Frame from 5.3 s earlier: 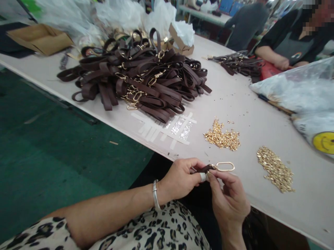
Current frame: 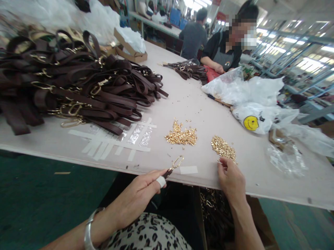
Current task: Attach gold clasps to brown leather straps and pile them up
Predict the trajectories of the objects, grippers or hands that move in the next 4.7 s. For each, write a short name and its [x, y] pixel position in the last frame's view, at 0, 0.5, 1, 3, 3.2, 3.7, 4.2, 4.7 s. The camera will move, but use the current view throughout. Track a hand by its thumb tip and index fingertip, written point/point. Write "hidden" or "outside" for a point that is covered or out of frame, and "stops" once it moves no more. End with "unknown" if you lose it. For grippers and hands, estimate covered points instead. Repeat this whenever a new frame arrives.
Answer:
brown leather strap with gold clasp: hidden hidden hidden hidden hidden [91, 143] [80, 156] [70, 165]
brown leather strap with gold clasp: hidden hidden hidden hidden hidden [110, 137] [118, 139] [118, 139]
left hand: [164, 180]/[174, 173] [171, 181]/[166, 175] [174, 187]/[175, 180] [97, 125]/[98, 116] [90, 117]/[89, 111] [92, 136]/[94, 128] [80, 144]/[80, 133] [81, 155]/[83, 135]
right hand: [220, 164]/[220, 159] [223, 157]/[219, 152] [182, 184]/[186, 178] unknown

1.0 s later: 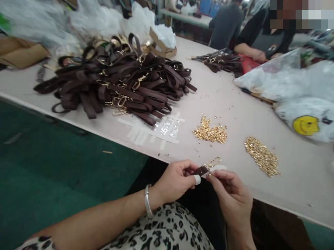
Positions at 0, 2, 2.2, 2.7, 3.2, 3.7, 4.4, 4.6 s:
brown leather strap with gold clasp: hidden hidden hidden [134, 130] [128, 139] [124, 144] [168, 159] [169, 160]
left hand: [205, 181]/[205, 175] [139, 115]/[140, 107] [133, 108]/[132, 103] [135, 124]/[136, 117] [128, 129]/[128, 120] [131, 138]/[132, 122] [170, 167]/[172, 154] [170, 167]/[176, 153]

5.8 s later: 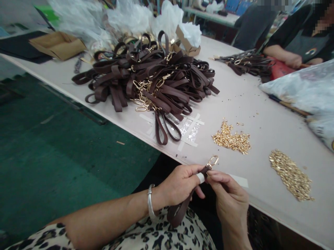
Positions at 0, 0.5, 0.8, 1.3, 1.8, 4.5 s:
brown leather strap with gold clasp: [189, 192] [205, 178] [214, 174] [205, 174] [204, 173] hidden
brown leather strap with gold clasp: [160, 127] [160, 127] [160, 127] [160, 127] [160, 127] [141, 129]
left hand: [207, 174]/[212, 172] [199, 182]/[215, 174] [212, 179]/[220, 169] [211, 185]/[211, 177] [209, 181]/[209, 176] [153, 116]/[151, 117]
right hand: [211, 179]/[212, 179] [209, 178]/[213, 180] [227, 174]/[229, 174] [275, 172]/[265, 161] [270, 174]/[265, 168] [270, 214]/[271, 201]

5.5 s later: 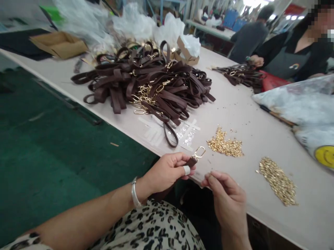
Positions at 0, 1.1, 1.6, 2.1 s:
brown leather strap with gold clasp: [190, 164] [206, 178] [205, 174] [204, 170]
left hand: [194, 170]/[197, 164] [207, 181]/[213, 173] unknown
right hand: [211, 177]/[211, 174] [234, 177]/[234, 177] [262, 171]/[250, 164] [251, 173]/[250, 170]

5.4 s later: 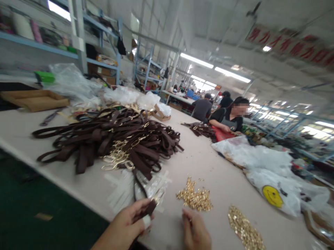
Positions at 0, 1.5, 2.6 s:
brown leather strap with gold clasp: [148, 210] [178, 237] [178, 238]
left hand: [153, 216]/[159, 200] [177, 249]/[184, 230] outside/[182, 244]
right hand: [188, 214]/[184, 209] [179, 239]/[180, 244] [235, 228]/[230, 226]

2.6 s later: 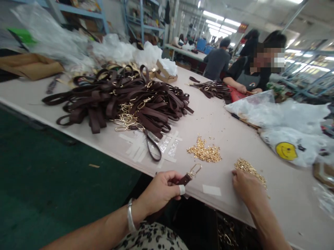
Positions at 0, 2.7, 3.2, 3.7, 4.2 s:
brown leather strap with gold clasp: [152, 146] [145, 146] [138, 170] [145, 180] [173, 172]
left hand: [187, 190]/[189, 184] [143, 136]/[142, 130] [141, 150]/[141, 141] [156, 167]/[158, 160] [174, 180]/[179, 170]
right hand: [236, 175]/[232, 173] [235, 212]/[233, 204] [191, 159]/[187, 154] [190, 164]/[187, 160] [179, 177]/[179, 174]

